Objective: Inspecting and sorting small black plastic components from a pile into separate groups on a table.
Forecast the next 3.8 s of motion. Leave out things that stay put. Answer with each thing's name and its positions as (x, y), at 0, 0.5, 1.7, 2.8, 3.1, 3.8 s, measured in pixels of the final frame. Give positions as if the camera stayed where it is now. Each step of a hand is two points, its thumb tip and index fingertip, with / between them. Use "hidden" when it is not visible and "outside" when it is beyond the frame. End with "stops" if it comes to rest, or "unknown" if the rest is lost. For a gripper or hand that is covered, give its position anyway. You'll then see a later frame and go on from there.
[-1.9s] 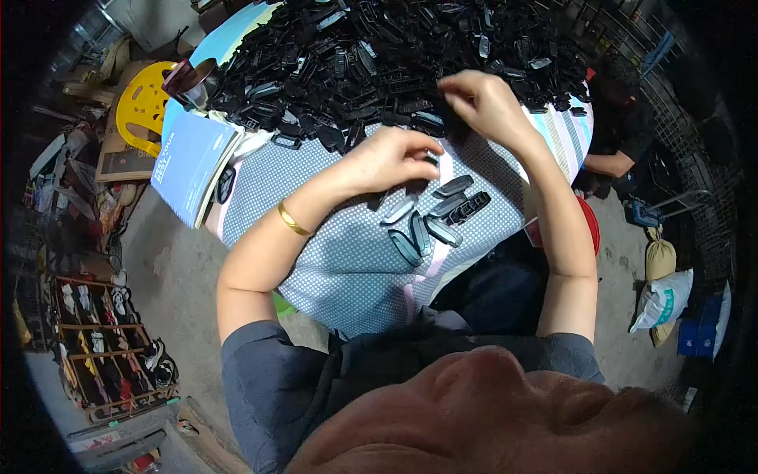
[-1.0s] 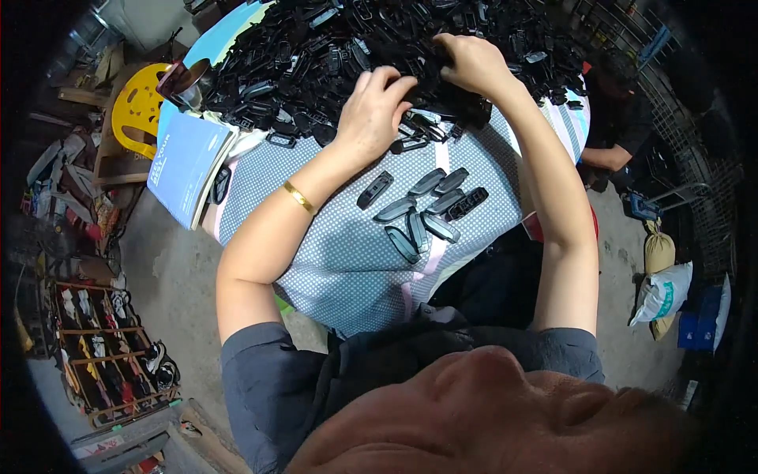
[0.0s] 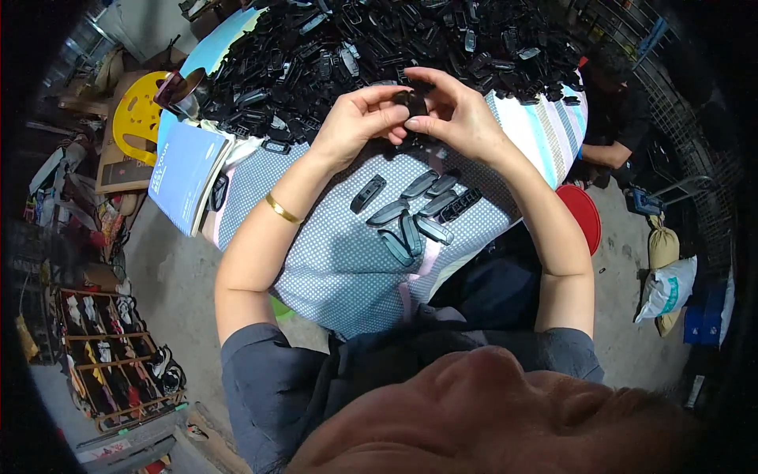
black plastic buckle piece: (413, 104) (403, 95) (402, 104) (398, 188) stops
left hand: (399, 105)/(409, 97) (397, 110)/(395, 94) (392, 107)/(396, 86) (411, 164)/(414, 150) (382, 91)/(374, 79) (383, 95)/(386, 79)
right hand: (411, 123)/(406, 80) (438, 82)/(429, 74) (417, 104)/(416, 107) (433, 155)/(429, 140) (438, 112)/(436, 99) (410, 108)/(410, 87)

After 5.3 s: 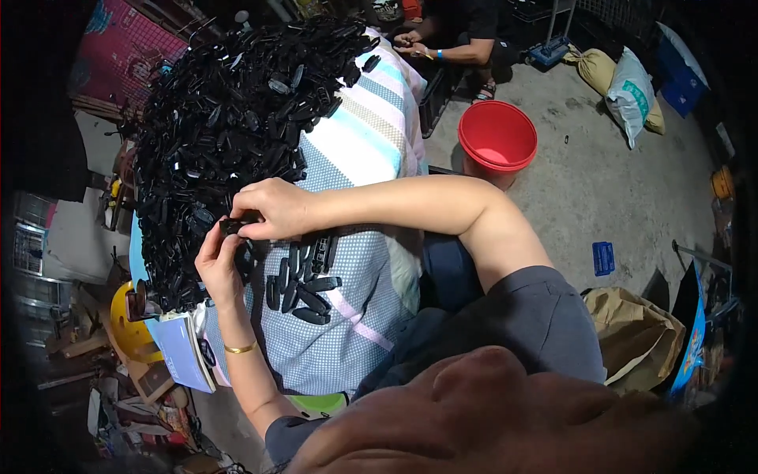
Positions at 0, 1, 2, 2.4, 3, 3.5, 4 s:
black plastic buckle piece: (233, 225) (234, 227) (235, 231) (229, 239) (297, 259) stops
left hand: (230, 235)/(223, 217) (226, 235)/(218, 218) (245, 227)/(235, 207) (233, 239)/(230, 221) (258, 232)/(251, 224) (276, 216)/(264, 200) (256, 207)/(246, 198)
right hand: (244, 236)/(241, 221) (243, 236)/(237, 219) (259, 226)/(249, 213) (255, 240)/(251, 224) (291, 217)/(278, 205) (296, 200)/(282, 193) (269, 169)/(263, 162)

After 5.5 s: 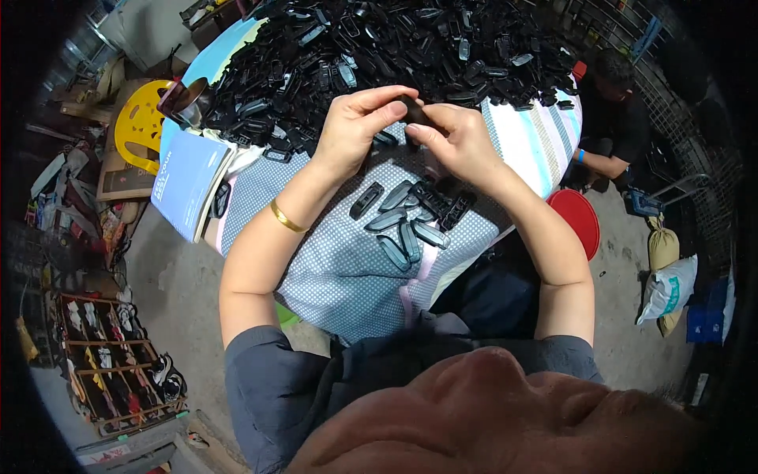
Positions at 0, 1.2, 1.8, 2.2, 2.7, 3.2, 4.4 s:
black plastic buckle piece: (413, 113) (416, 232) stops
black plastic buckle piece: hidden (408, 117) (416, 113) (413, 115) (413, 192) stops
left hand: (398, 106)/(410, 93) (412, 130)/(411, 110) (412, 120)/(410, 99) (403, 112)/(414, 97) (425, 165)/(430, 155) (414, 143)/(418, 124) (423, 148)/(417, 129)
right hand: (407, 135)/(412, 122) (443, 103)/(440, 75) (424, 128)/(424, 107) (410, 136)/(418, 127) (438, 134)/(435, 119) (425, 159)/(427, 144) (430, 122)/(424, 105)

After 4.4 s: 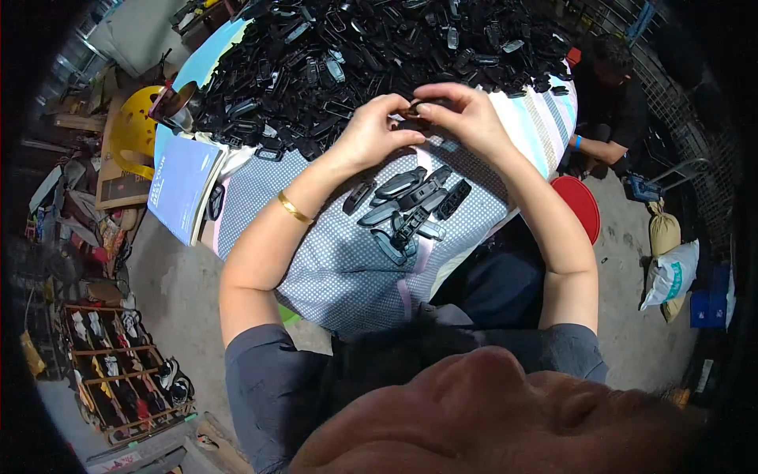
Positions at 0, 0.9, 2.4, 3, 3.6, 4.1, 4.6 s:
black plastic buckle piece: (410, 114) (402, 98) (430, 180) stops
black plastic buckle piece: hidden hidden (441, 104) (390, 100) (405, 84) (410, 89) (407, 105)
left hand: (415, 139)/(409, 120) (395, 109)/(393, 84) (436, 111)/(434, 102) (351, 91)/(357, 87) (370, 84)/(374, 68) (381, 91)/(381, 77) (396, 108)/(408, 90)
right hand: (421, 113)/(414, 96) (412, 112)/(409, 91) (441, 116)/(442, 98) (397, 114)/(399, 106) (393, 99)/(393, 84) (406, 106)/(410, 88) (402, 127)/(408, 111)

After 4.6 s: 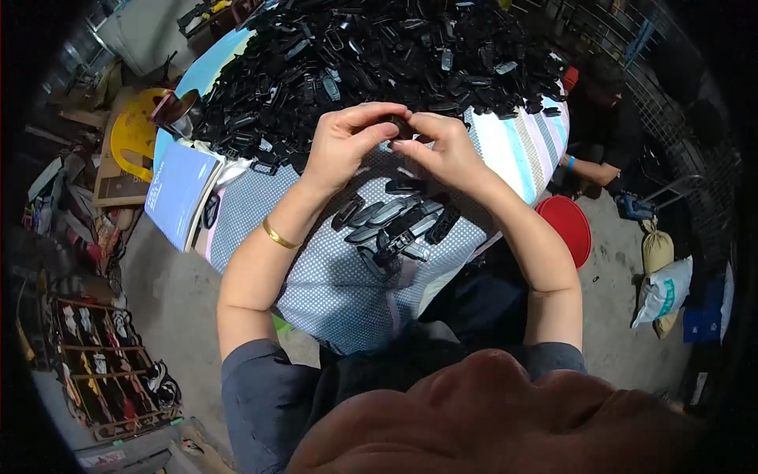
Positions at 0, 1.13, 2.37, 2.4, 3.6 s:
black plastic buckle piece: (399, 127) (417, 231) stops
black plastic buckle piece: hidden (425, 117) (411, 123) (410, 123) (406, 131)
left hand: (389, 128)/(402, 111) (414, 148)/(409, 120) (404, 139)/(404, 114) (403, 139)/(403, 114) (396, 125)/(405, 112)
right hand: (395, 148)/(402, 132) (437, 113)/(434, 103) (430, 111)/(423, 103) (429, 110)/(421, 104) (409, 155)/(412, 139)

